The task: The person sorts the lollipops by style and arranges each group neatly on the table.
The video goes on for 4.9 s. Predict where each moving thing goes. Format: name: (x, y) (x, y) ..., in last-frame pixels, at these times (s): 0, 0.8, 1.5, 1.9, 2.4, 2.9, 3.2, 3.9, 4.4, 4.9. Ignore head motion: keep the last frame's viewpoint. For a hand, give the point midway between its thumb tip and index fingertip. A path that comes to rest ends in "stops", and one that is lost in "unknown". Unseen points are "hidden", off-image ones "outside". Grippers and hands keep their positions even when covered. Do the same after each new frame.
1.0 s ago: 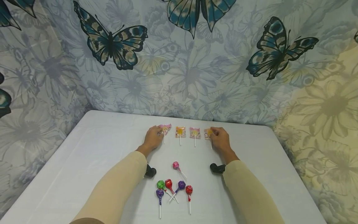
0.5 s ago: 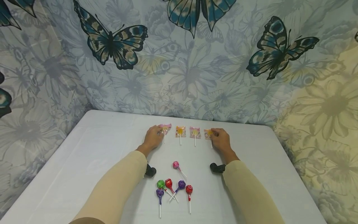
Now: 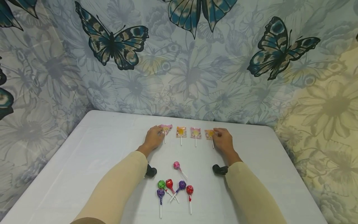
left hand: (168, 131) (167, 128) (166, 131) (165, 142) (166, 163) (166, 173) (167, 176) (169, 181) (169, 181) (167, 178)
right hand: (220, 132) (228, 132) (227, 136) (224, 145) (214, 161) (203, 173) (200, 177) (196, 184) stops

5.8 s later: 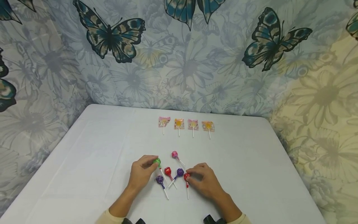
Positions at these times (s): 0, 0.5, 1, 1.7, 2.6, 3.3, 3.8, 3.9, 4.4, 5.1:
green round lollipop: (158, 163) (155, 153) (154, 142) (157, 141) stops
red round lollipop: (187, 179) (187, 179) (187, 179) (187, 179) (187, 179) (189, 175) (192, 168) (193, 165) (190, 149) (175, 139)
left hand: (162, 161) (160, 151) (159, 140) (162, 139) stops
right hand: (191, 177) (191, 178) (191, 177) (190, 178) (190, 177) (192, 174) (196, 166) (196, 164) (195, 148) (179, 137)

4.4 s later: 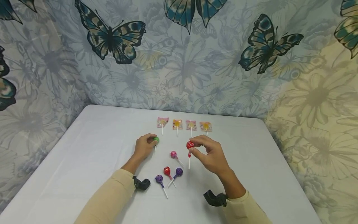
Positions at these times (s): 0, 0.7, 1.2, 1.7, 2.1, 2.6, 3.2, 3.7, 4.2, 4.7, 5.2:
red round lollipop: (190, 147) (175, 138) (169, 138) (167, 142) stops
pink round lollipop: (174, 155) (174, 155) (174, 155) (174, 155) (174, 155) (174, 155) (174, 155) (173, 155) (176, 153) (178, 149) (181, 140)
right hand: (195, 147) (179, 137) (173, 136) (170, 140) (169, 141) (172, 139) (175, 147) (176, 155) (179, 153) (181, 149) (185, 140)

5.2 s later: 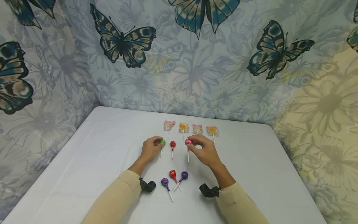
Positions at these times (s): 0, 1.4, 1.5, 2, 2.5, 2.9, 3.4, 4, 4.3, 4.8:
right hand: (192, 143) (188, 144) (188, 144) (188, 145) (189, 144) (192, 141) (195, 143) (196, 159) (194, 166) (192, 170)

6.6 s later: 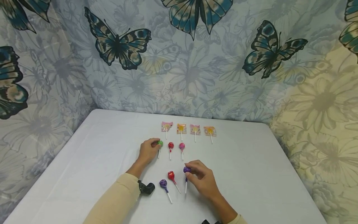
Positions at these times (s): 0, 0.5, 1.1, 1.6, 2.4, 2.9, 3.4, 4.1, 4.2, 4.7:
purple round lollipop: (187, 171) (195, 161) (198, 147) (196, 143) (193, 146) stops
right hand: (190, 171) (200, 160) (203, 145) (200, 141) (197, 143) (197, 144) (197, 145) (198, 144) (198, 144) (201, 143)

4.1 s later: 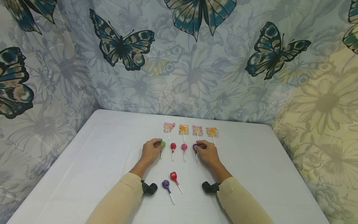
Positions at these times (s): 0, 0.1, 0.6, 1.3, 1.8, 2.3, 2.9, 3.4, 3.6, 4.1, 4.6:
red round lollipop: (174, 177) (174, 177) (174, 177) (174, 177) (174, 177) (174, 177) (174, 177) (174, 177) (175, 176) (177, 171) (184, 167)
right hand: (200, 145) (201, 145) (204, 143) (197, 149) (185, 160) (178, 167) (175, 176) (176, 177) (176, 177) (179, 171) (186, 166)

